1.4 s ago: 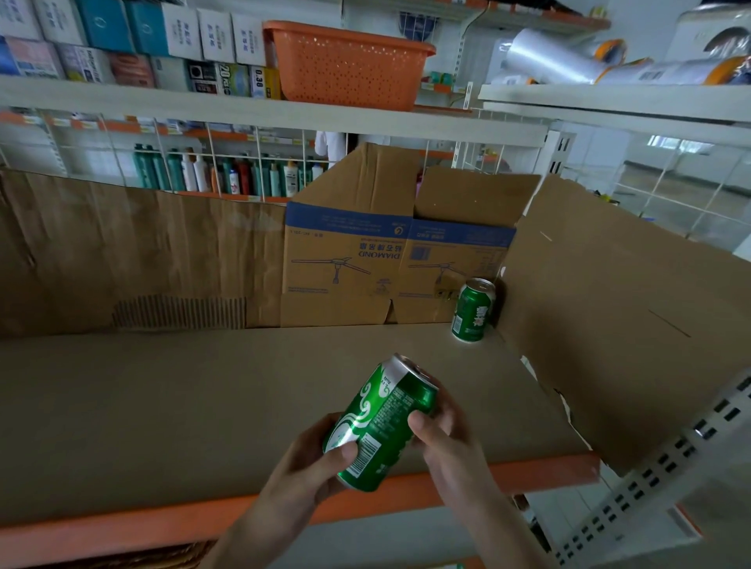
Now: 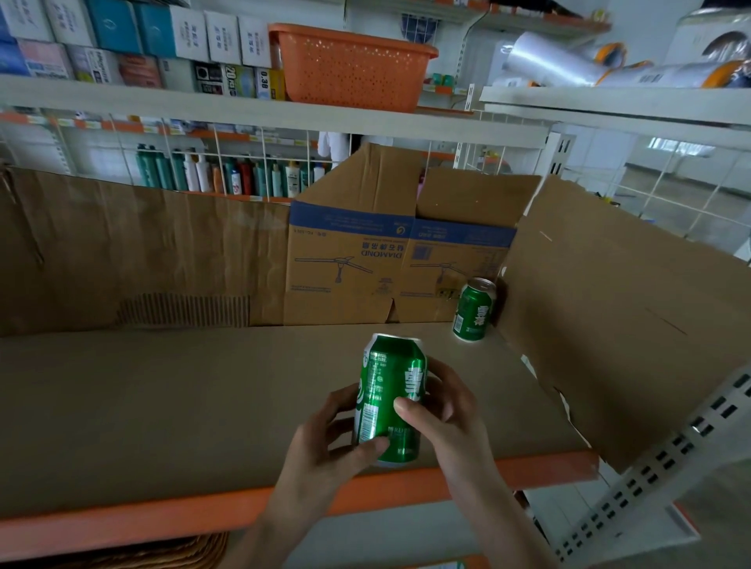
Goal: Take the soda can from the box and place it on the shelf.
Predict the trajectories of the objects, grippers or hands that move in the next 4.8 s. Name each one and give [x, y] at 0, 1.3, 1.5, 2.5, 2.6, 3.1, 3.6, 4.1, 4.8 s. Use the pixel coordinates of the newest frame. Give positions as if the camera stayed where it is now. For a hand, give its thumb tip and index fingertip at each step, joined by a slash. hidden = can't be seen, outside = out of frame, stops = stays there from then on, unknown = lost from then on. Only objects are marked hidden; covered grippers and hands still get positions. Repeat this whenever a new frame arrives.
green drink can: [391, 399] [416, 385] [431, 371] [443, 317] [442, 314] stops
left hand: [391, 443]/[376, 390] [420, 444]/[402, 379] [407, 436]/[388, 376] [358, 414]/[355, 399] [357, 413]/[359, 392] [354, 409]/[354, 393] [356, 414]/[354, 389] [350, 436]/[354, 402] [343, 439]/[342, 418]
right hand: [394, 403]/[398, 360] [425, 371]/[413, 334] [435, 361]/[423, 325] [445, 319]/[440, 284] [443, 317]/[440, 281] [447, 312]/[444, 280] [448, 310]/[448, 273] [454, 306]/[462, 281] [414, 420]/[419, 396]

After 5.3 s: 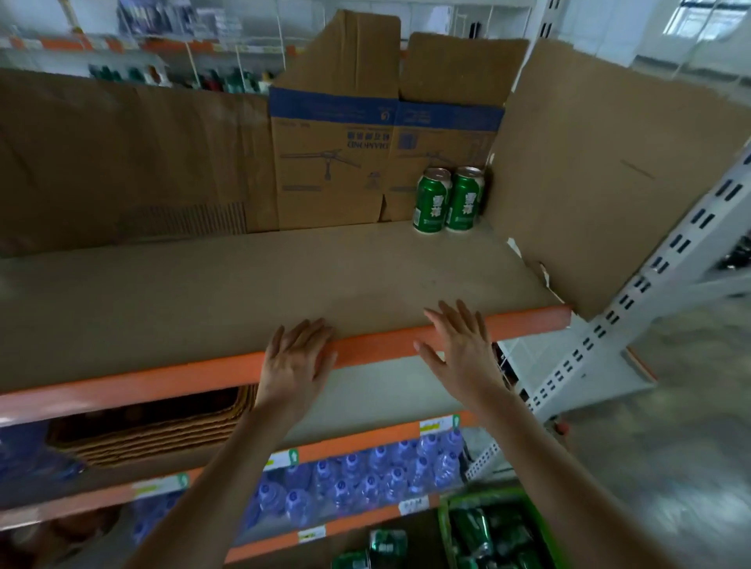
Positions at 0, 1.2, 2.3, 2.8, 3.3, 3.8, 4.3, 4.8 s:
green drink can: hidden [479, 536] [479, 536] [479, 536] [479, 536] [477, 536] [482, 538] [495, 552]
left hand: [329, 352]/[327, 342] outside/[497, 526] [524, 565]/[551, 542] [489, 556]/[512, 539] [475, 552]/[497, 541] [465, 548]/[491, 539] [471, 555]/[497, 544] outside/[514, 561]
right hand: [415, 340]/[425, 323] outside outside outside outside outside outside outside

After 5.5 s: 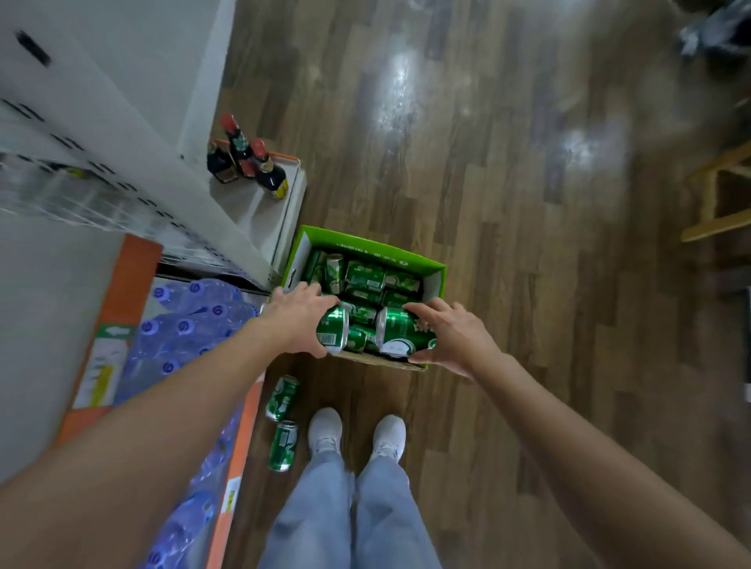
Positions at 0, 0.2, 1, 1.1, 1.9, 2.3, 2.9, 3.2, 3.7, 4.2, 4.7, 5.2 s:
green drink can: [406, 332] [405, 330] [346, 378] [331, 374] hidden hidden hidden hidden hidden hidden hidden hidden
green drink can: [322, 325] [306, 327] outside outside hidden hidden hidden hidden hidden hidden hidden hidden
left hand: [330, 349]/[339, 292] [325, 352]/[332, 284] [181, 478]/[174, 330] [170, 505]/[144, 344] unknown
right hand: [405, 352]/[402, 295] [403, 354]/[397, 288] [353, 431]/[298, 297] [340, 431]/[265, 297] unknown

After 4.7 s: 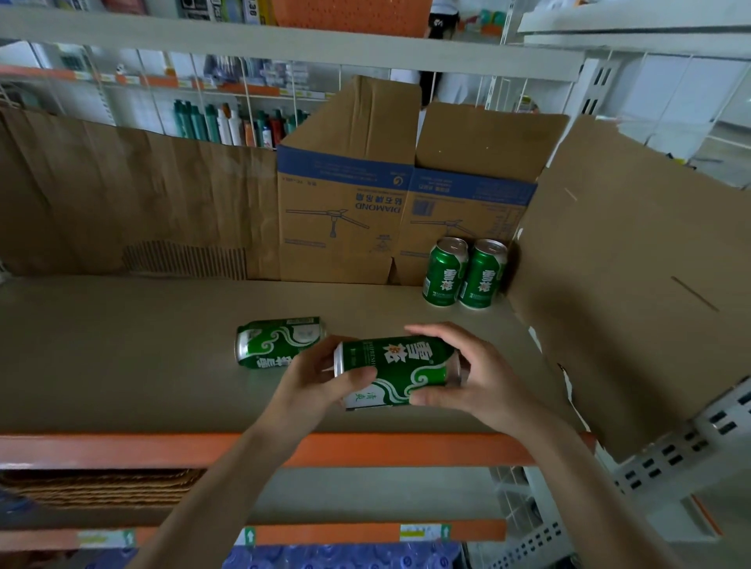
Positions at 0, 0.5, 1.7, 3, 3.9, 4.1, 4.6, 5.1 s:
green drink can: [397, 371] [397, 373] [413, 374] [422, 367] [426, 356] [423, 349] [415, 324] [415, 292]
left hand: [391, 376]/[375, 346] [383, 394]/[376, 352] [424, 411]/[408, 352] [427, 422]/[408, 378] [428, 420]/[412, 369] [427, 415]/[411, 365] [393, 378]/[377, 337] [356, 387]/[344, 338]
right hand: [405, 401]/[398, 331] [422, 401]/[417, 331] [434, 359]/[432, 308] [432, 370]/[428, 327] [423, 310]/[404, 285] [415, 316]/[404, 293] [411, 306]/[403, 278] [407, 280]/[409, 257]

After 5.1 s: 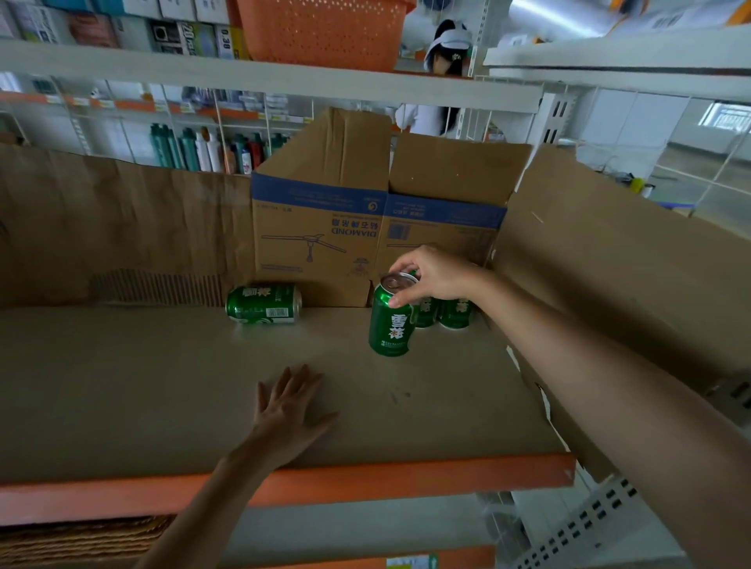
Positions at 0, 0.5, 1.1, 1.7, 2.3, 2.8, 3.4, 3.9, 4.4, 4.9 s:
green drink can: [393, 316] [391, 301] [385, 292] stops
green drink can: [264, 304] [264, 304] [264, 304] [264, 304] [264, 304] [264, 304] [264, 304] [266, 303] [269, 304] [281, 314]
left hand: [334, 417]/[323, 365] [331, 418]/[322, 365] [340, 421]/[322, 361] [332, 416]/[322, 363] [340, 420]/[323, 364] [330, 417]/[321, 363] [318, 395]/[323, 381] [273, 327]/[261, 278] [266, 328]/[261, 282] [272, 343]/[273, 298]
right hand: [383, 305]/[385, 281] [384, 297]/[387, 277] [380, 286]/[382, 274] [376, 287]/[376, 254] [383, 290]/[378, 255] [389, 353]/[398, 320] [399, 432]/[406, 415] [398, 425]/[404, 410] [398, 426]/[404, 409] [395, 412]/[405, 392]

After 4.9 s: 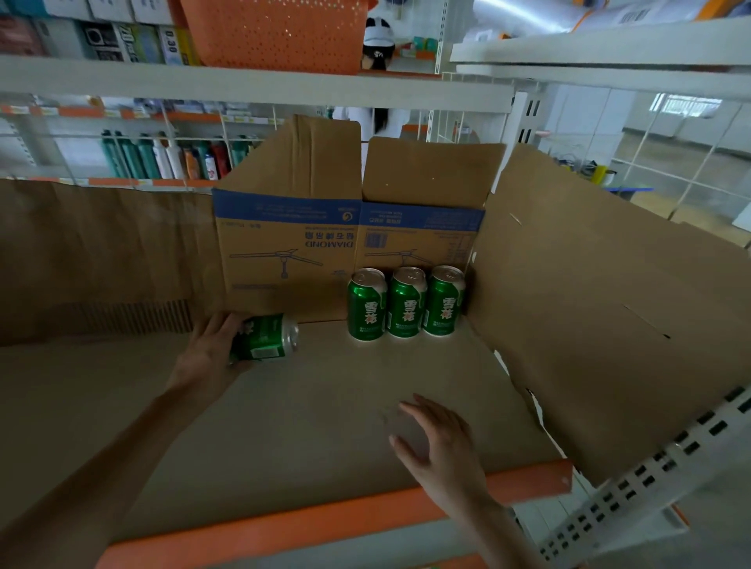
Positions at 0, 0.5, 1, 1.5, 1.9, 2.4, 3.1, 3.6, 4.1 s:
green drink can: [257, 337] [338, 381] [356, 400] [359, 396] [364, 406] [382, 410] [383, 414] [390, 412] [369, 417]
left hand: [250, 369]/[247, 321] [326, 402]/[340, 343] [341, 414]/[359, 348] [354, 392]/[340, 327] [365, 384]/[359, 326] [381, 375]/[376, 326] [386, 376]/[378, 342] [389, 371]/[398, 340] [397, 345]/[392, 336]
right hand: [387, 436]/[395, 411] [363, 412]/[378, 359] [370, 428]/[377, 388] [383, 430]/[378, 390] [385, 434]/[373, 396] [378, 447]/[374, 400] [383, 460]/[384, 396] [385, 451]/[380, 399] [371, 459]/[359, 402]

